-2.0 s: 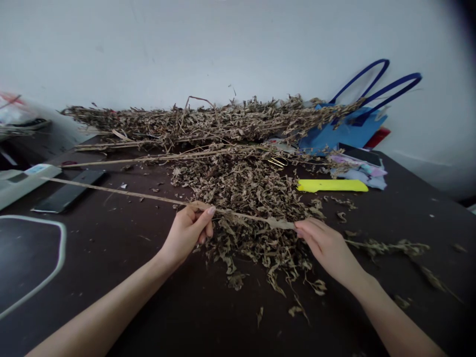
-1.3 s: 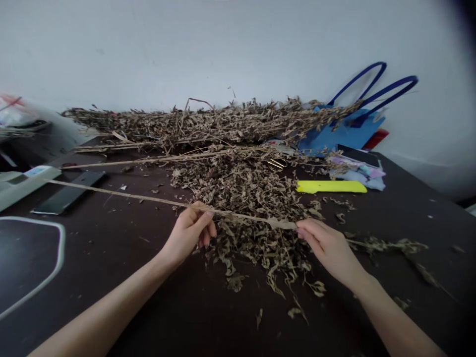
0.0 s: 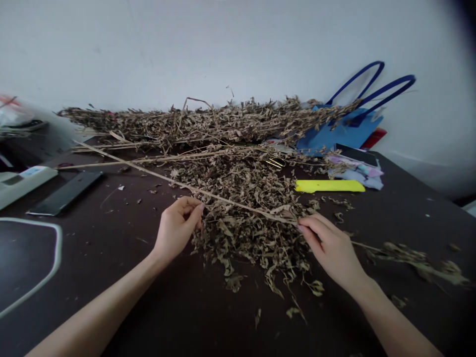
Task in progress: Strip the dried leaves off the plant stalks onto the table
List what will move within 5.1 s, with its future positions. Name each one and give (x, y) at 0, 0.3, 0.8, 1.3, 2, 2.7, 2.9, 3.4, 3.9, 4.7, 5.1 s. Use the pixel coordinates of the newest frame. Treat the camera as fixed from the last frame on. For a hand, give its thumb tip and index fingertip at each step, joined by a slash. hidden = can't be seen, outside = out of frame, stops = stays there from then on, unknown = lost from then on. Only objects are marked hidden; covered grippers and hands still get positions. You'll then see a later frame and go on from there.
long dried plant stalk: (227, 201) (228, 203) (222, 212) (222, 220) (224, 221) (224, 221) (224, 220) (225, 214) (222, 232) (222, 219) (224, 201)
left hand: (205, 208)/(204, 208) (206, 205)/(205, 207) (215, 214)/(218, 207) (224, 220)/(228, 219) (223, 224)/(224, 232) (221, 218)/(225, 233) (222, 220)/(221, 235) (224, 224)/(223, 218) (230, 232)/(233, 241) (220, 220)/(223, 225) (250, 272)/(249, 227)
right hand: (303, 228)/(298, 228) (302, 229)/(297, 228) (299, 234)/(291, 230) (295, 238)/(288, 234) (295, 236)/(289, 235) (294, 239)/(290, 237) (295, 237)/(290, 236) (298, 235)/(293, 235) (290, 247)/(284, 245) (297, 236)/(290, 234) (314, 228)/(307, 227)

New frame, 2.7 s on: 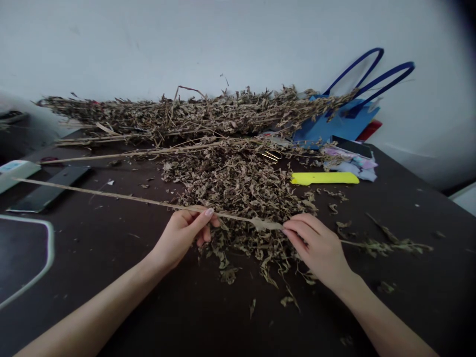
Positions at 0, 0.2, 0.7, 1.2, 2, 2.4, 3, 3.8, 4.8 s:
long dried plant stalk: (217, 214) (218, 213) (219, 207) (215, 226) (215, 212) (217, 194) (226, 181) (223, 183) (200, 217)
left hand: (214, 211)/(218, 226) (216, 214)/(215, 229) (217, 218)/(217, 211) (224, 225)/(227, 234) (213, 213)/(217, 219) (245, 264)/(244, 220) (271, 269)/(285, 236) (216, 276)/(233, 243) (229, 220)/(231, 221)
right hand: (288, 231)/(284, 229) (289, 229)/(285, 228) (293, 227)/(288, 227) (285, 239)/(278, 237) (292, 228)/(285, 225) (308, 219)/(302, 218) (319, 216)/(313, 214) (317, 215)/(311, 213) (281, 237)/(276, 231)

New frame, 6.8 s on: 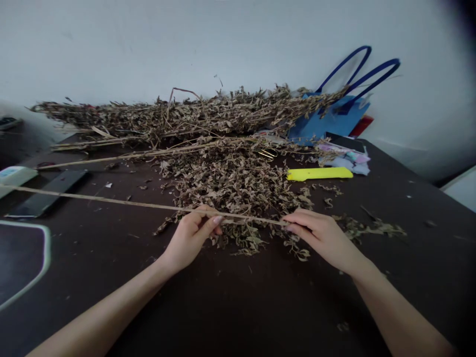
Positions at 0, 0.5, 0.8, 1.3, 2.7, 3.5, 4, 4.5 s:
long dried plant stalk: (190, 210) (191, 208) (190, 207) (186, 215) (186, 205) (178, 214) (177, 208) (175, 210)
left hand: (220, 217)/(222, 231) (224, 223)/(218, 232) (224, 221)/(222, 216) (225, 225)/(235, 220) (227, 227)/(229, 232) (225, 219)/(226, 231) (213, 212)/(215, 220) (224, 219)/(223, 229)
right hand: (288, 226)/(281, 225) (283, 231)/(284, 217) (282, 231)/(279, 231) (277, 236)/(273, 237) (278, 232)/(276, 233) (273, 239)/(265, 214) (292, 224)/(284, 223) (283, 229)/(276, 230)

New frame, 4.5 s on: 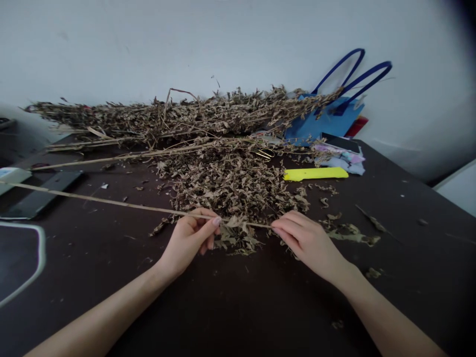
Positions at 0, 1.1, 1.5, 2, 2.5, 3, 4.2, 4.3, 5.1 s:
long dried plant stalk: (171, 211) (169, 213) (169, 216) (171, 196) (168, 213) (163, 233) (151, 222) (151, 215) (147, 218)
left hand: (220, 219)/(219, 229) (223, 228)/(219, 243) (222, 238)/(220, 248) (221, 242)/(219, 251) (226, 227)/(224, 235) (239, 249)/(244, 243) (222, 224)/(220, 227) (225, 229)/(222, 225) (222, 224)/(225, 227)
right hand: (278, 229)/(272, 230) (280, 228)/(273, 230) (280, 228)/(274, 229) (284, 224)/(276, 224) (277, 231)/(269, 232) (269, 238)/(263, 239) (277, 230)/(268, 223) (275, 234)/(267, 227) (291, 222)/(283, 222)

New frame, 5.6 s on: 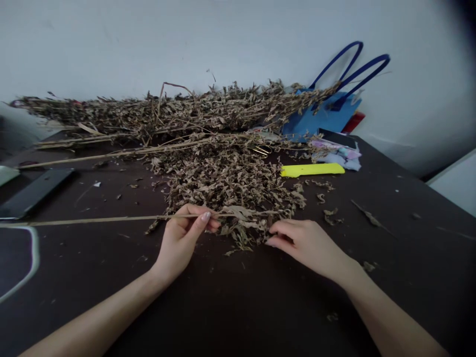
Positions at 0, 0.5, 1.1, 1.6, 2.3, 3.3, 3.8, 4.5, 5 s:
long dried plant stalk: (138, 218) (136, 219) (138, 220) (145, 219) (146, 210) (148, 208) (147, 204) (145, 209) (137, 207)
left hand: (209, 215)/(213, 217) (214, 219)/(218, 220) (236, 243)/(238, 245) (239, 249)/(241, 254) (238, 247)/(240, 260) (240, 246)/(241, 258) (240, 248)/(242, 260) (233, 236)/(235, 243) (213, 219)/(215, 225)
right hand: (270, 240)/(272, 239) (275, 230)/(271, 225) (257, 254)/(248, 239) (251, 254)/(248, 258) (246, 253)/(247, 259) (247, 254)/(246, 261) (249, 251)/(244, 258) (277, 218)/(264, 212) (274, 238)/(268, 242)

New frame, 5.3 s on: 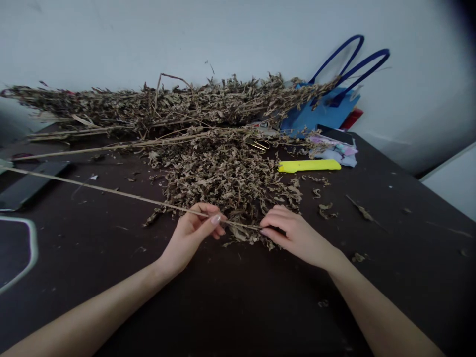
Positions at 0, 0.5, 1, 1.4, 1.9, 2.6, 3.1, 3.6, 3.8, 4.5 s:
long dried plant stalk: (130, 196) (132, 198) (130, 199) (130, 184) (129, 185) (129, 196) (126, 205) (128, 225) stops
left hand: (220, 217)/(220, 213) (230, 230)/(232, 236) (233, 238)/(231, 252) (231, 239)/(228, 254) (231, 238)/(226, 253) (229, 237)/(235, 241) (217, 231)/(227, 239) (232, 239)/(232, 232) (230, 235)/(227, 235) (231, 236)/(224, 234)
right hand: (264, 230)/(264, 235) (251, 241)/(243, 232) (246, 243)/(240, 245) (245, 245)/(239, 247) (245, 245)/(239, 247) (248, 241)/(242, 245) (249, 241)/(243, 245) (253, 234)/(246, 240) (250, 240)/(242, 238) (250, 242)/(241, 243)

